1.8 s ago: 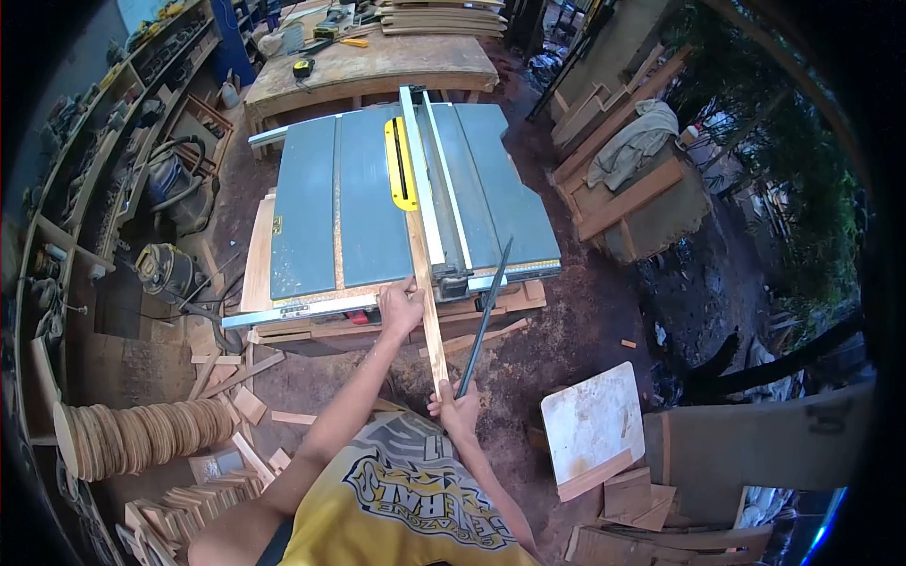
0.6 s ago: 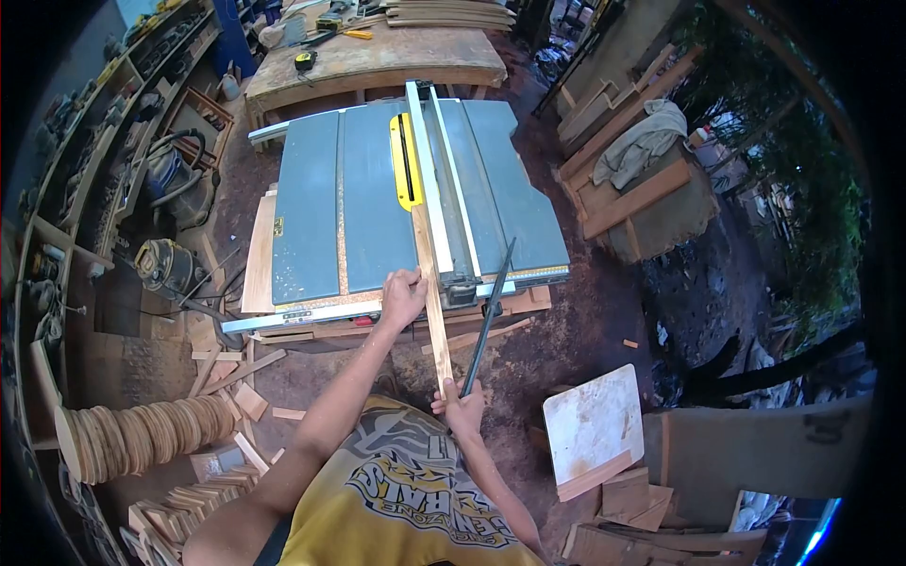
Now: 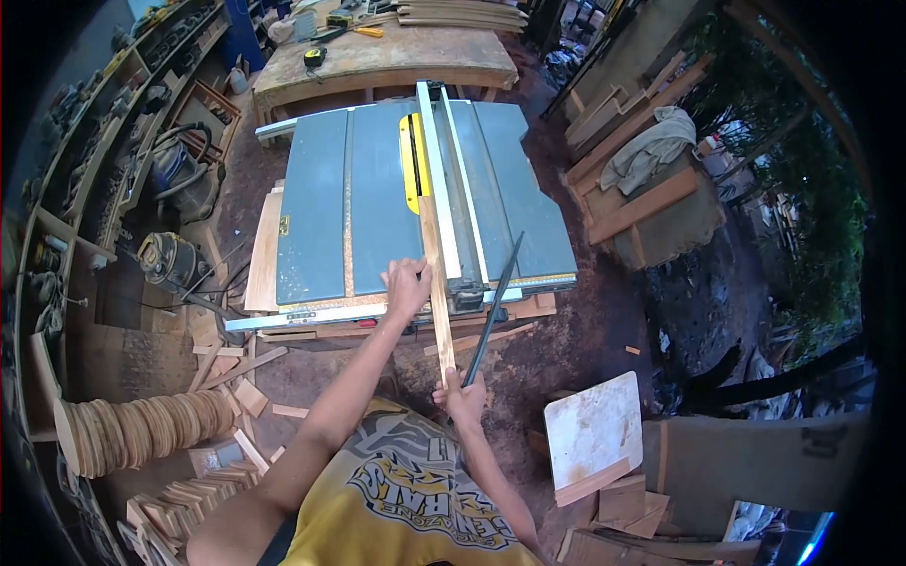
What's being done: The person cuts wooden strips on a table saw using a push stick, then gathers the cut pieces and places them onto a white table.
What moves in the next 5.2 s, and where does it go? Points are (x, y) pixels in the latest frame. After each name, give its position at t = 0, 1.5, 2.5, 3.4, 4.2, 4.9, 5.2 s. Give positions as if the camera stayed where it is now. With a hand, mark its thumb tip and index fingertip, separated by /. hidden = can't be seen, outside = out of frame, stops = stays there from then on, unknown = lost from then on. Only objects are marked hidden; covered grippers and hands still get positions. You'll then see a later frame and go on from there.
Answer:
black push stick: (494, 307) (516, 351) (495, 335) (507, 307) (506, 290) (503, 281) (503, 279)
wooden strip: (437, 290) (443, 327) (438, 310) (437, 283) (434, 263) (431, 252) (431, 248)
left hand: (428, 269)/(424, 262) (355, 307)/(366, 303) (428, 287)/(425, 276) (429, 263)/(423, 248) (423, 242)/(419, 237) (432, 345)/(428, 288) (436, 349)/(425, 284)
right hand: (449, 368)/(460, 374) (460, 415)/(472, 420) (447, 404)/(461, 405) (450, 366)/(464, 369) (446, 342)/(460, 347) (444, 330)/(459, 333) (443, 325)/(456, 333)

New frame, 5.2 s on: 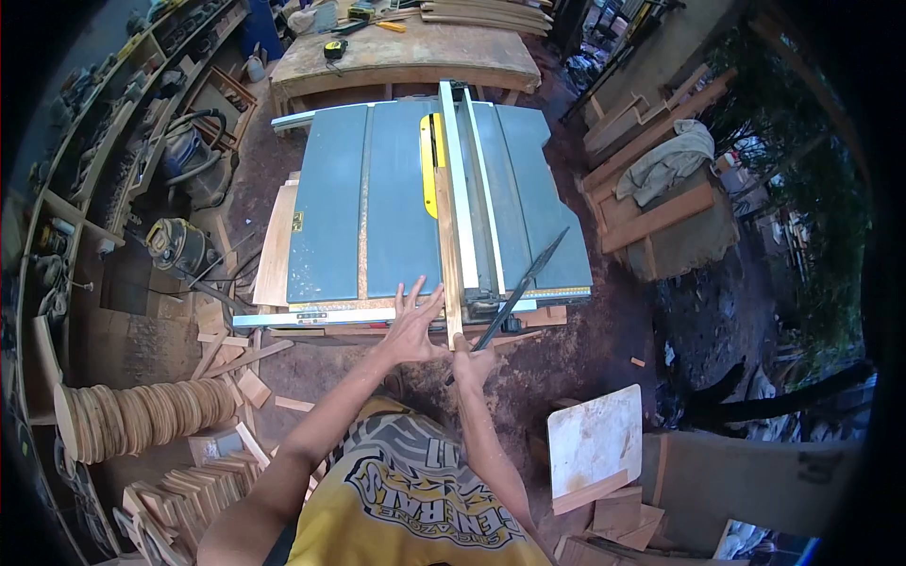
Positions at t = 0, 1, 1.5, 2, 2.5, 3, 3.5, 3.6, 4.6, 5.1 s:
black push stick: (520, 290) (472, 375) (466, 352) (461, 329) (458, 302) (450, 276) (448, 250) (447, 248) (442, 216) (441, 199)
wooden strip: (449, 255) (446, 231) (442, 223) (439, 207) (437, 191) (430, 173) (422, 158) (420, 155) (413, 133) (413, 121)
left hand: (449, 357)/(441, 291) (450, 324)/(448, 279) (448, 308)/(440, 280) (447, 289)/(440, 272) (440, 268)/(438, 267) (438, 246)/(435, 243) (366, 343)/(386, 343) (354, 333)/(374, 330) (370, 350)/(387, 346) (376, 329)/(386, 331)
right hand: (457, 334)/(468, 341) (491, 470)/(498, 442) (484, 449)/(493, 409) (475, 429)/(486, 382) (472, 401)/(483, 354) (471, 370)/(481, 323) (471, 340)/(478, 299) (471, 336)/(478, 295) (466, 286)/(470, 255) (465, 267)/(469, 231)

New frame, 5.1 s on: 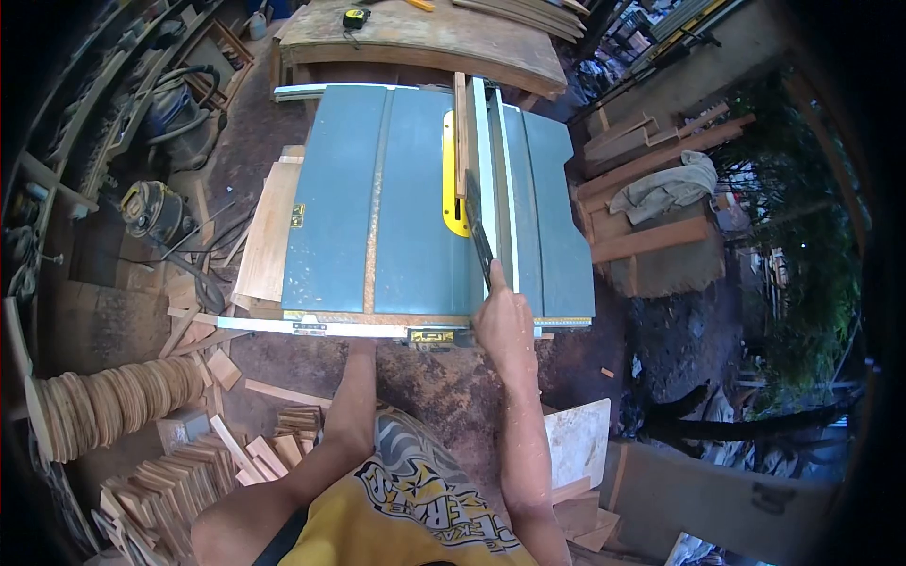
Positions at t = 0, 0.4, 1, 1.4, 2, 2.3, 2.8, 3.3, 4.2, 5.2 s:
black push stick: (478, 226) (476, 193) (475, 144) (476, 124) (477, 106) (478, 107) (481, 102) (483, 104) (483, 100) (605, 461)
wooden strip: (462, 132) (452, 100) (451, 51) (447, 27) (450, 13) (453, 10) (483, 11) (485, 7) (488, 4) (713, 390)
left hand: (370, 336)/(379, 336) (369, 356)/(364, 357) (373, 363)/(365, 368) (357, 199)/(352, 215) (378, 144)/(371, 155) (453, 88)/(441, 100) (472, 48)/(460, 49) outside (404, 87)/(399, 95) (609, 346)/(612, 337)
right hand: (496, 306)/(503, 267) (500, 255)/(498, 229) (499, 187)/(495, 166) (496, 155)/(493, 146) (496, 134)/(490, 133) (499, 134)/(492, 117) (492, 130)/(494, 128) (493, 127)/(494, 129) (495, 127)/(495, 122) (555, 458)/(550, 458)

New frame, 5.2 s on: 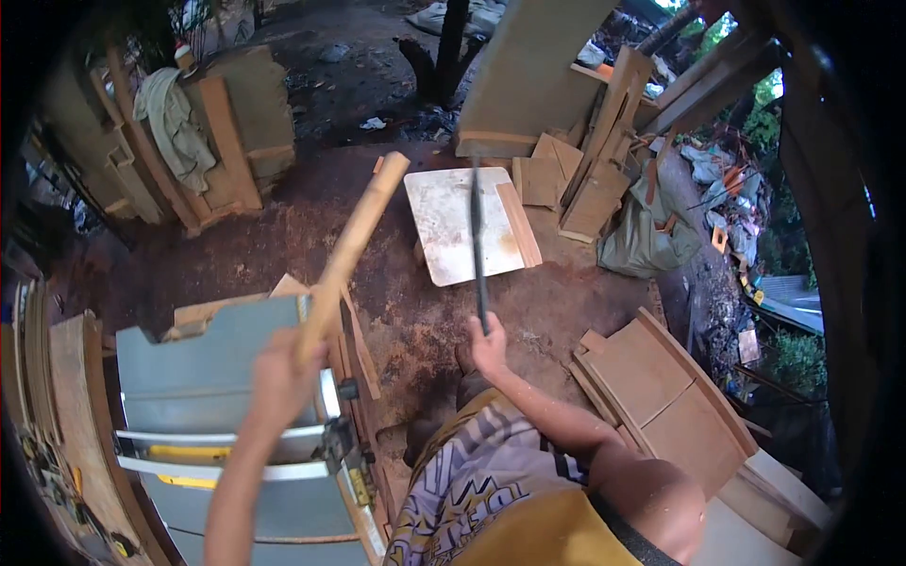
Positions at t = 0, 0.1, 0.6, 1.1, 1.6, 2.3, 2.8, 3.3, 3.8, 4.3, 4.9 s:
black push stick: (477, 243) (525, 253) (585, 269) (559, 264) (379, 183) (206, 211) (168, 209) (181, 196) (203, 140) (376, 161) (534, 197)
wooden strip: (347, 255) (432, 210) (510, 207) (507, 215) stops
wooden strip: hidden hidden hidden hidden hidden hidden hidden (160, 251) (211, 162) (371, 190) (482, 223)
left hand: (316, 350)/(306, 336) (403, 286)/(388, 262) (509, 236)/(502, 231) (503, 238)/(499, 231) (301, 195)/(297, 193) (201, 257)/(203, 260) (220, 356)/(219, 361) (160, 252)/(156, 254) (175, 167)/(177, 170) (384, 197)/(384, 197) (484, 225)/(477, 223)
right hand: (472, 318)/(473, 323) (511, 304)/(512, 309) (574, 294)/(574, 297) (555, 290)/(554, 293) (389, 200)/(393, 204) (223, 206)/(226, 209) (174, 212)/(179, 214) (197, 211)/(200, 207) (262, 152)/(259, 145) (405, 192)/(414, 193) (537, 226)/(542, 229)

